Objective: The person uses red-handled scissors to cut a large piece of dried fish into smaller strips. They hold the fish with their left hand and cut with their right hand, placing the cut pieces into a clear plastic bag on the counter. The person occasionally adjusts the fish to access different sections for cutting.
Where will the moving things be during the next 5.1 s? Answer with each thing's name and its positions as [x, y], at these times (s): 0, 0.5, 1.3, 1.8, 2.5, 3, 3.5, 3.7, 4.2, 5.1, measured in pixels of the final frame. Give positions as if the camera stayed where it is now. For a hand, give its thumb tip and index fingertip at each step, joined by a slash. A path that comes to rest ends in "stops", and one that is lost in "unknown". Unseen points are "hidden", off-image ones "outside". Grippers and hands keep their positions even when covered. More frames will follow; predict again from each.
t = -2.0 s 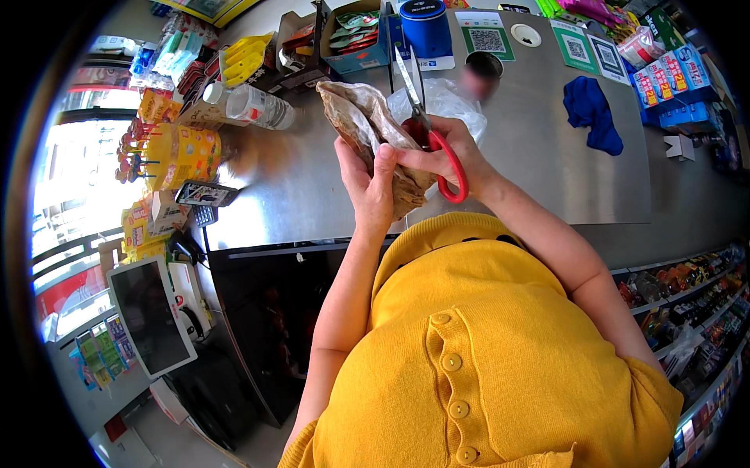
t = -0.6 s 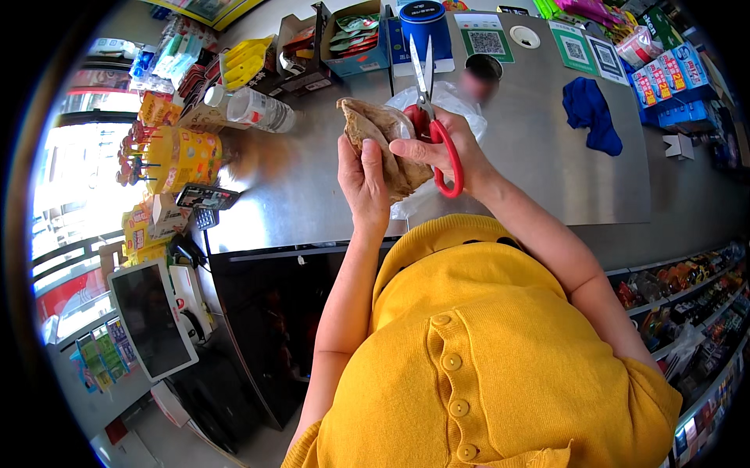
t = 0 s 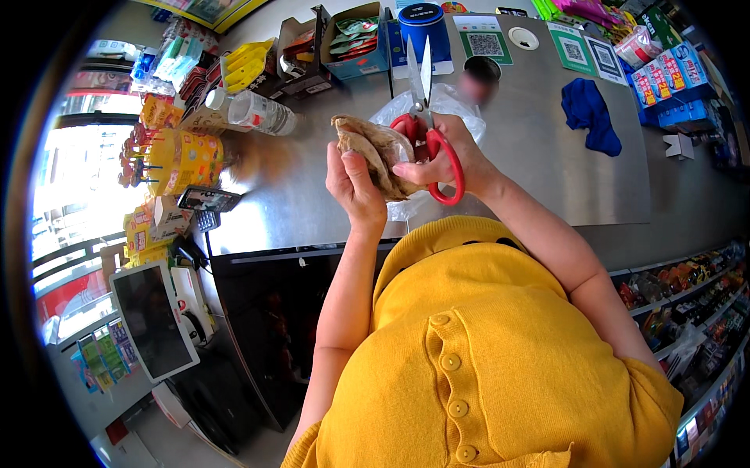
large dried fish: [377, 154] [375, 148] [388, 155] [403, 146] [387, 160] [390, 171] [391, 176] [390, 182] [389, 191] [361, 153]
red-handled scissors: [427, 124] [422, 123] [444, 124] [469, 117] [502, 142] [501, 154] [503, 177] [500, 183] [484, 184] [476, 183]
left hand: [345, 149]/[361, 152] [342, 141]/[360, 138] [383, 154]/[364, 130] [406, 173]/[386, 140] [379, 179]/[374, 145] [382, 186]/[387, 153] [382, 187]/[388, 157] [378, 193]/[385, 163] [377, 200]/[388, 171] [323, 169]/[341, 151]
right hand: [396, 175]/[397, 145] [390, 167]/[395, 140] [404, 151]/[414, 139] [432, 138]/[438, 129] [497, 192]/[514, 146] [502, 197]/[519, 156] [491, 194]/[512, 181] [489, 201]/[512, 200] [475, 216]/[504, 186] [466, 190]/[481, 188]

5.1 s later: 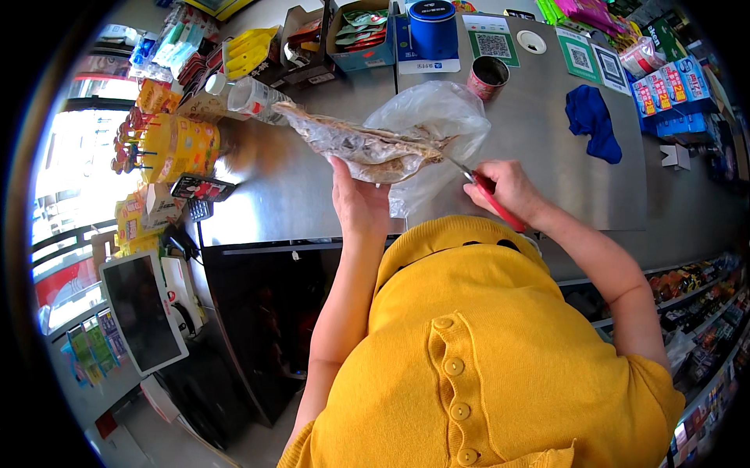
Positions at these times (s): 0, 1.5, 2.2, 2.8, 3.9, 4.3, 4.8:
large dried fish: [363, 146] [348, 147] [345, 142] [349, 157] [429, 132] [419, 143] [416, 147]
red-handled scissors: [478, 183] [447, 190] [443, 191] [447, 164] [503, 169] [492, 173] [488, 172]
left hand: [324, 161]/[342, 143] [306, 154]/[320, 131] [306, 145]/[323, 125] [317, 160]/[336, 145] [334, 33]/[336, 32] [342, 31]/[345, 30] [347, 31]/[344, 32]
right hand: [468, 189]/[483, 188] [419, 215]/[447, 201] [436, 203]/[446, 206] [427, 182]/[445, 187] [478, 191]/[476, 173] [469, 196]/[466, 176] [467, 195]/[467, 178]

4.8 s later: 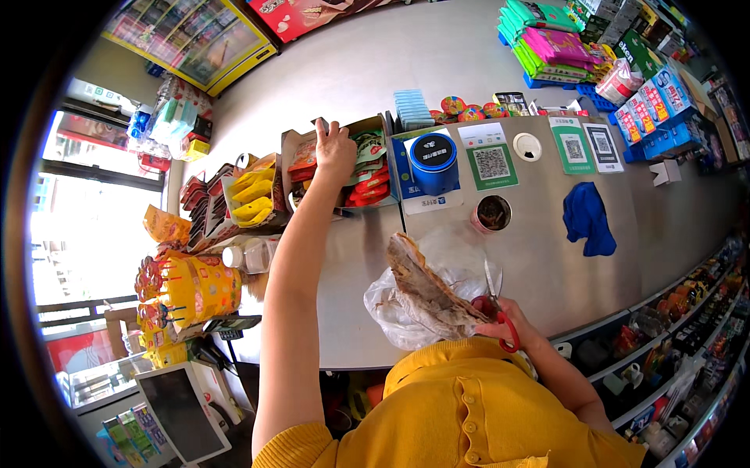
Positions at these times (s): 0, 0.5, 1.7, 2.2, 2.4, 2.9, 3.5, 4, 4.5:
large dried fish: [429, 290] [424, 290] [475, 272] [467, 268] [453, 280] [452, 285] [469, 276] [433, 294] [411, 308]
red-handled scissors: [493, 307] [493, 309] [537, 299] [533, 287] [515, 284] [509, 289] [535, 286] [508, 302] [486, 315]
clear plastic bag: [410, 300] [410, 300] [410, 300] [410, 300] [414, 307] [435, 326] [422, 320] stops
left hand: [344, 152]/[342, 152] [348, 145]/[350, 143] [384, 275]/[384, 268] [362, 307]/[355, 298] [367, 304]/[360, 301] [398, 307]/[395, 307] [349, 318]/[343, 318] [435, 329]/[431, 303] [433, 341]/[424, 314]
right hand: [477, 332]/[475, 312] [475, 333]/[475, 315] [515, 316]/[508, 301] [515, 305]/[505, 289] [501, 305]/[498, 292] [493, 309]/[495, 293] [514, 304]/[515, 289] [490, 321]/[477, 306] [471, 339]/[462, 322]

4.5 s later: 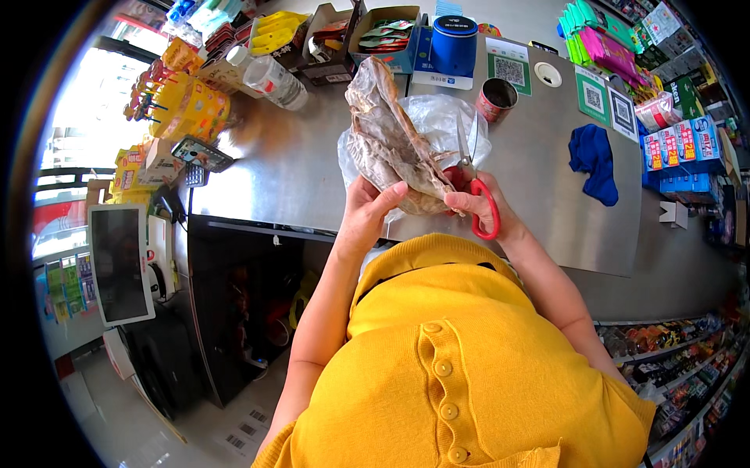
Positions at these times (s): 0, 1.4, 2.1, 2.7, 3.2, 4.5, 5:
large dried fish: [390, 140] [384, 137] [360, 142] [366, 148] [346, 165] [347, 218] [346, 210]
red-handled scissors: [471, 178] [458, 183] [443, 182] [446, 189] [468, 162] [494, 177] [490, 201]
left hand: [402, 184]/[401, 161] [400, 198]/[392, 174] [389, 189]/[371, 157] [390, 189]/[372, 160] [320, 164]/[340, 154] [317, 191]/[351, 195] [309, 157]/[360, 191]
right hand: [446, 198]/[441, 182] [441, 193]/[456, 188] [430, 204]/[458, 182] [426, 211]/[457, 190] [448, 189]/[480, 158] [503, 203]/[508, 159] [489, 210]/[504, 188]

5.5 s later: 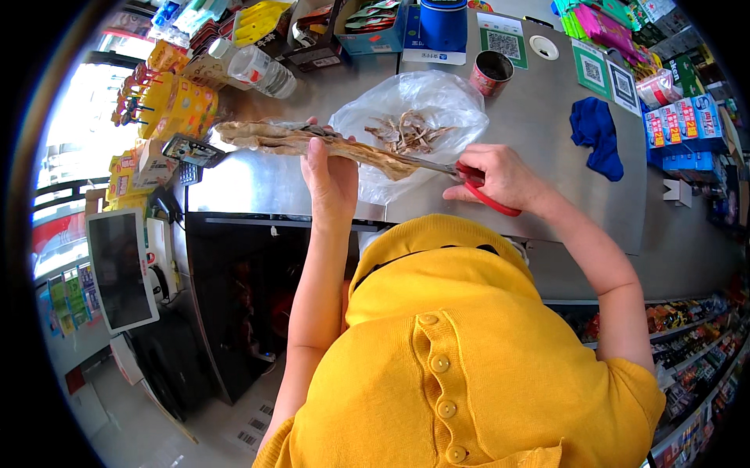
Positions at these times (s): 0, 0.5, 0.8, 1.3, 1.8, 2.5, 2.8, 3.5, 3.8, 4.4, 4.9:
large dried fish: [314, 143] [309, 140] [313, 134] [315, 131] [316, 130] [321, 131] [331, 134] [331, 126] [331, 126] [326, 128] [335, 127]
red-handled scissors: [462, 174] [444, 183] [445, 180] [441, 187] [434, 189] [434, 185] [430, 179] stops
left hand: [306, 144]/[314, 119] [314, 143]/[318, 114] [307, 134]/[324, 109] [314, 138]/[327, 104] [320, 140]/[332, 106] [322, 136]/[338, 107] [335, 142]/[346, 106] [329, 133]/[355, 99] [327, 136]/[353, 99] [337, 142]/[346, 99] [336, 142]/[360, 100]
right hand: [450, 198]/[476, 178] [432, 210]/[460, 189] [429, 207]/[454, 193] [425, 221]/[452, 193] [417, 217]/[450, 202] [421, 203]/[444, 208] [410, 213]/[445, 190] [433, 180]/[452, 214] [431, 176]/[448, 217] [401, 214]/[430, 198] [429, 187]/[444, 216]

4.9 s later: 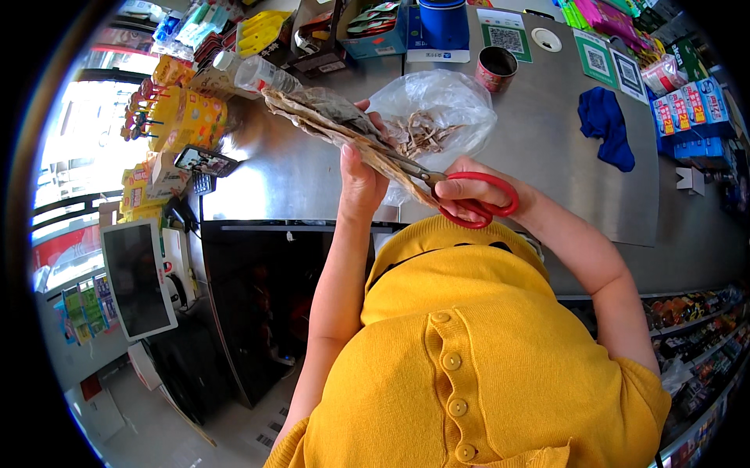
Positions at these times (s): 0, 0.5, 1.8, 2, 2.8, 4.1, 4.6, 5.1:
red-handled scissors: [436, 181] [431, 180] [434, 178] [434, 181] [409, 121] [448, 148] [425, 186] [432, 195]
left hand: [345, 145]/[367, 103] [350, 150]/[356, 103] [359, 147]/[346, 110] [359, 148]/[348, 110] [371, 137]/[365, 104] [325, 138]/[372, 110] [334, 146]/[374, 118] [345, 157]/[376, 118]
right hand: [440, 186]/[457, 215] [409, 207]/[440, 184] [411, 207]/[448, 192] [413, 213]/[453, 193] [399, 147]/[403, 134] [426, 172]/[452, 152] [409, 217]/[435, 186] [411, 226]/[439, 200]

